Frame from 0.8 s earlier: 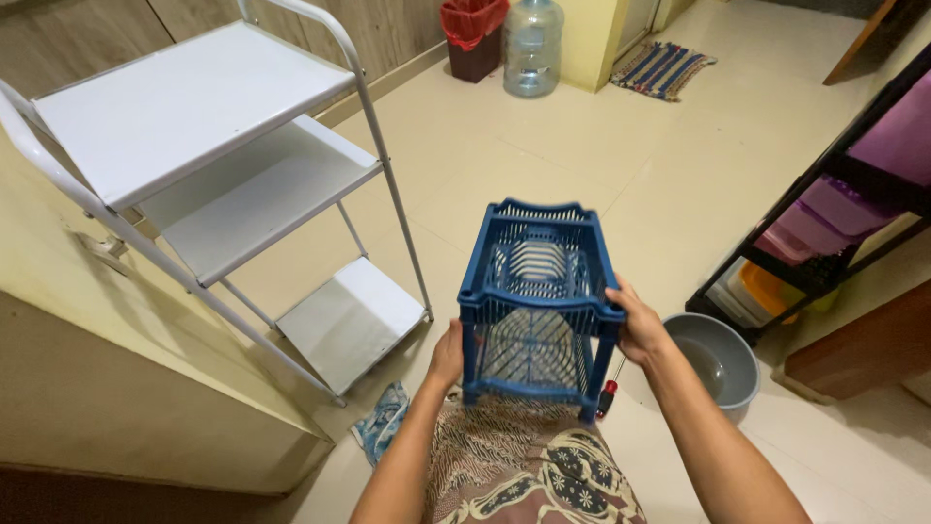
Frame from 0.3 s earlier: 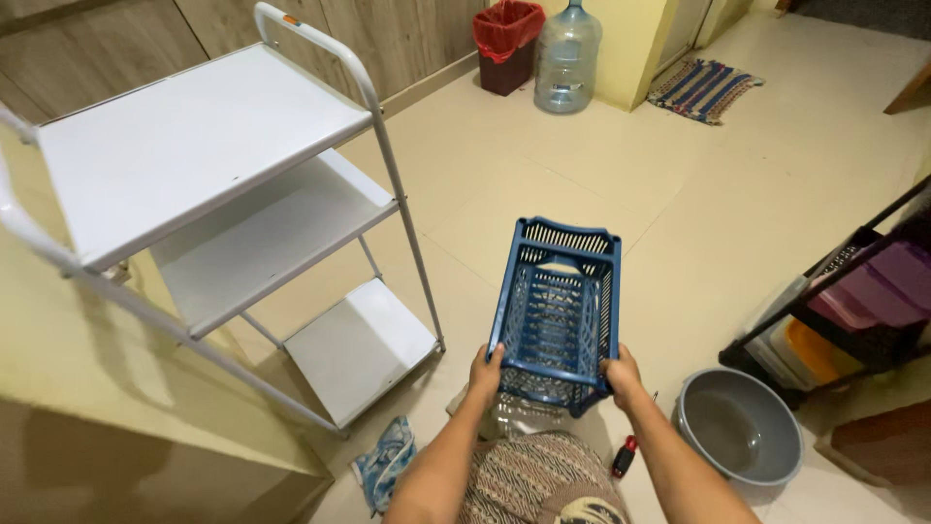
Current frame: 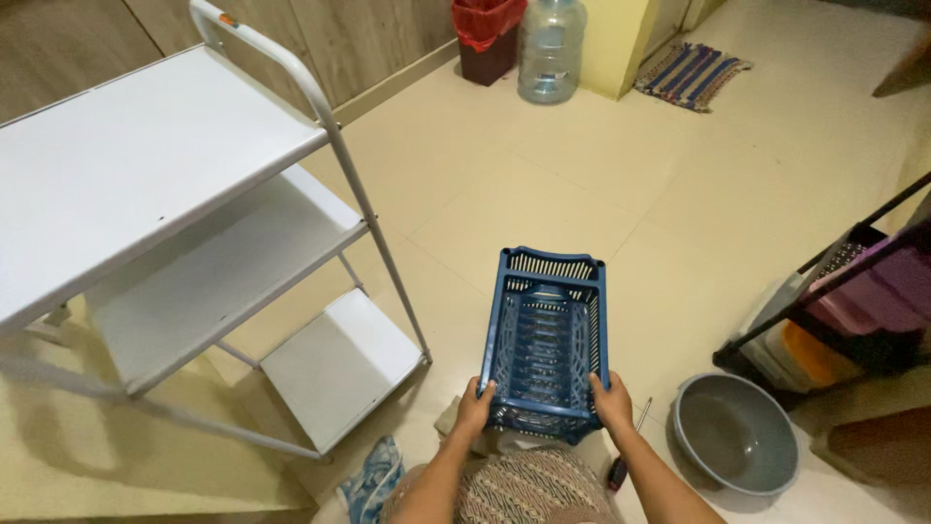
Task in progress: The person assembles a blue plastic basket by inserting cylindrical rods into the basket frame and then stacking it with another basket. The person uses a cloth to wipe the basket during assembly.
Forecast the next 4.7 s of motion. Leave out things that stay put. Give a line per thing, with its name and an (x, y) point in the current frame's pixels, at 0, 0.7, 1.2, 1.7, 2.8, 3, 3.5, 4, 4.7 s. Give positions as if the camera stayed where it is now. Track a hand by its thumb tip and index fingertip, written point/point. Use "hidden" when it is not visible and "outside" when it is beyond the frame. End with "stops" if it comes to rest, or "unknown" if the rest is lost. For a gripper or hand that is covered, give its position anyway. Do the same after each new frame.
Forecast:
left hand: (496, 374)/(485, 370) (505, 350)/(472, 325) (497, 346)/(474, 326) (543, 364)/(527, 366) (487, 331)/(465, 301) (467, 338)/(453, 317) (466, 349)/(457, 349) (456, 359)/(457, 339) (467, 368)/(459, 358)
right hand: (586, 368)/(597, 369) (569, 354)/(598, 323) (573, 355)/(602, 325) (579, 379)/(585, 347) (600, 357)/(609, 328) (625, 354)/(666, 340) (626, 374)/(636, 368) (631, 361)/(638, 363) (636, 353)/(642, 358)

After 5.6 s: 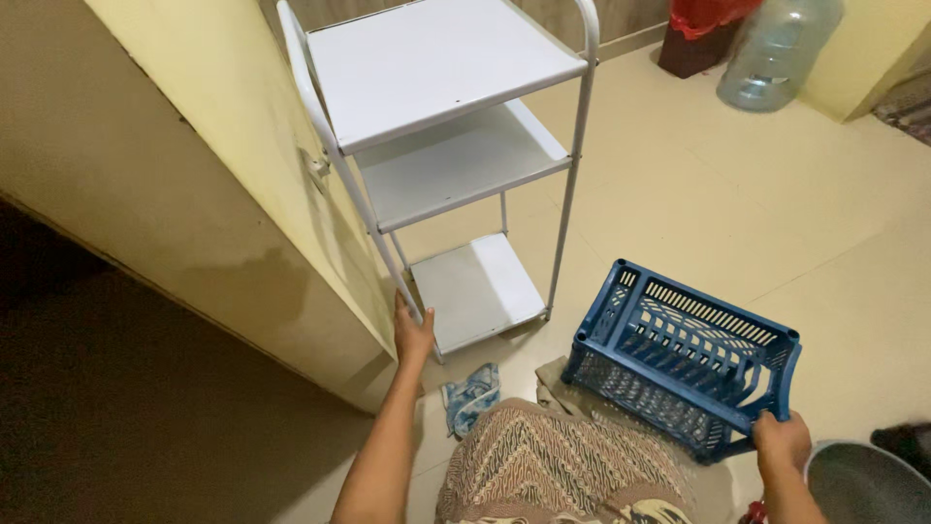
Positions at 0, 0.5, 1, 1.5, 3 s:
blue plastic two-tier basket rack: (681, 360) (645, 325) (659, 326) (692, 366) (665, 319)
screwdriver with red and black handle: (755, 511) (755, 511) (762, 476) (778, 515) (673, 357)
left hand: (431, 311)/(394, 291) (589, 369)/(562, 328) (663, 376)/(651, 336) (680, 418)/(675, 381) (571, 302)/(565, 297)
right hand: (762, 403)/(767, 412) (829, 433)/(827, 431) (715, 494)/(727, 477) (749, 520)/(743, 504) (749, 367)/(759, 359)

